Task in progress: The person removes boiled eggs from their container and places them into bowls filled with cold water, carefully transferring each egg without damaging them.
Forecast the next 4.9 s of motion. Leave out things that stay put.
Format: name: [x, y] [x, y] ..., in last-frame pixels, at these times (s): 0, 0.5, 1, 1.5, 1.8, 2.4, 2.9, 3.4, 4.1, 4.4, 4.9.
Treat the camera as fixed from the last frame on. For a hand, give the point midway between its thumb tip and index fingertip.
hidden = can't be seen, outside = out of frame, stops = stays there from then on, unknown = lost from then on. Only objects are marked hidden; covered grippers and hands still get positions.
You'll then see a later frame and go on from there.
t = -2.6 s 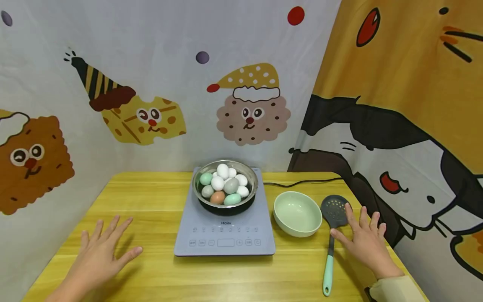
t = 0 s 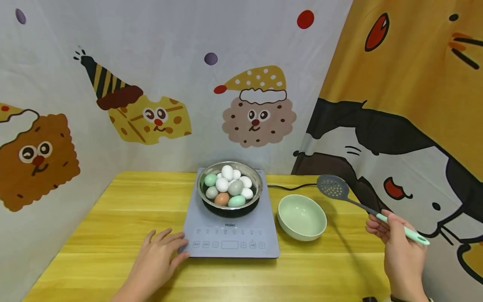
slotted spoon with mint handle: [359, 205] [282, 175] [268, 182] [266, 188] [263, 195] [262, 191] [253, 184] [262, 190] [285, 187] [326, 196] [343, 218]
grey egg: [235, 187] [235, 187] [235, 187] [232, 190] [227, 198] [226, 199] [215, 196] [216, 193] [240, 182] [278, 188] [299, 210]
right hand: [387, 210] [302, 183] [281, 190] [282, 199] [280, 206] [280, 199] [270, 181] [288, 182] [320, 181] [361, 191] [373, 214]

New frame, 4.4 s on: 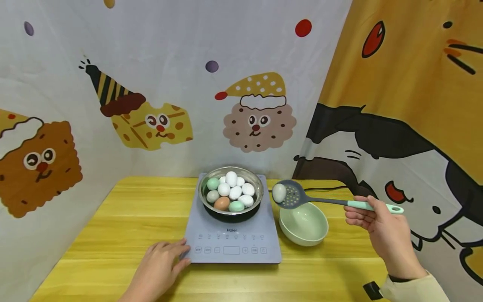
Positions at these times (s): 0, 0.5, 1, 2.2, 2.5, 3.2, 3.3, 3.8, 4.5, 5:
slotted spoon with mint handle: [327, 200] [345, 222] [333, 222] [325, 227] [328, 228] [333, 208] [323, 203] [265, 174] [259, 174] [260, 184]
grey egg: [279, 193] [300, 215] [294, 217] [293, 221] stops
right hand: [362, 195] [374, 218] [355, 220] [333, 246] [334, 247] [347, 226] [338, 218] [281, 189] [274, 186] [275, 192]

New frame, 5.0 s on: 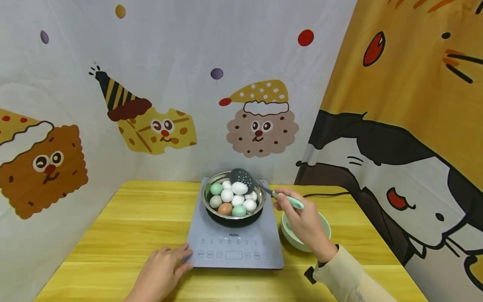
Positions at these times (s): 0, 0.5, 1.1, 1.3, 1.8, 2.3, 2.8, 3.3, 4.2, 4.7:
slotted spoon with mint handle: [263, 188] [272, 190] [267, 191] [266, 190] [267, 190] [267, 193] [276, 196] [279, 197] [290, 200] [307, 204]
white egg: [239, 188] [238, 189] [239, 189] [238, 189] [239, 189] [239, 190] [242, 191] [243, 192] [250, 195] [267, 197]
right hand: [278, 196] [293, 188] [281, 198] [280, 197] [284, 192] [281, 201] [301, 193] [308, 194] [321, 197] [342, 203]

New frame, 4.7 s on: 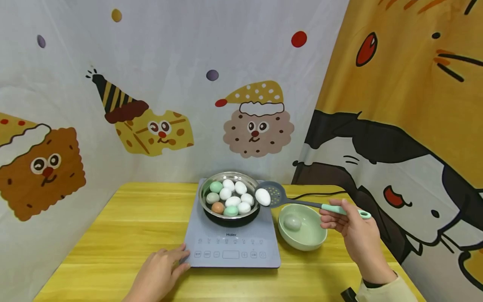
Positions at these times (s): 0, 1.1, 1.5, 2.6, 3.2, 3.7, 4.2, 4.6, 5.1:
slotted spoon with mint handle: [302, 202] [346, 226] [347, 229] [345, 231] [340, 233] [328, 234] [324, 218] [267, 200] [256, 209]
white egg: [263, 196] [302, 216] [306, 220] [307, 224] [298, 234] [298, 232] [298, 232] hidden hidden
right hand: [336, 201] [380, 228] [380, 232] [370, 237] [363, 245] [337, 259] [342, 242] [289, 220] [270, 226]

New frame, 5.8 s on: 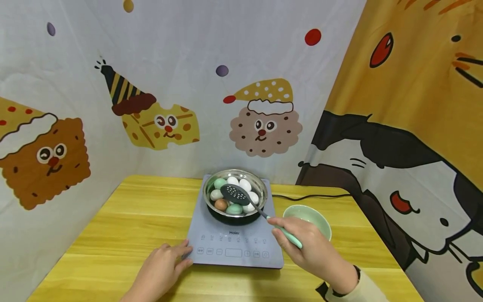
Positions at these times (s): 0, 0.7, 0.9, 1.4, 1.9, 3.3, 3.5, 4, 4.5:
slotted spoon with mint handle: [260, 211] [257, 212] [258, 212] [264, 213] [268, 209] [288, 192] [304, 195] [344, 222] [348, 230]
mint green egg: [234, 209] [234, 209] [234, 209] [234, 208] [231, 207] [249, 182] [263, 182] [299, 203] [303, 212]
right hand: [272, 229] [267, 227] [268, 226] [281, 229] [293, 224] [322, 193] [341, 198] [385, 229] [383, 239]

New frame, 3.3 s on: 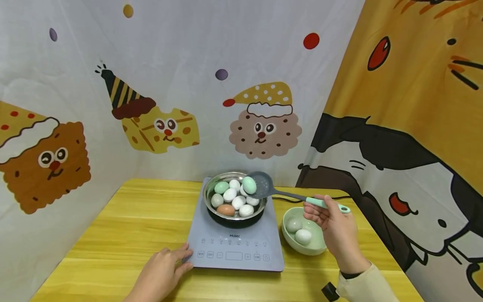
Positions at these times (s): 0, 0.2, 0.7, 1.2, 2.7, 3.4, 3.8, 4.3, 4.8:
slotted spoon with mint handle: [288, 195] [304, 197] [345, 224] [348, 232] [318, 212] [254, 213] [252, 215] [253, 216] [257, 210]
mint green egg: [249, 185] [263, 185] [299, 205] [303, 215] [308, 224] stops
right hand: [321, 195] [340, 200] [385, 231] [383, 240] [337, 240] [269, 234] [265, 232] [268, 235] [279, 223]

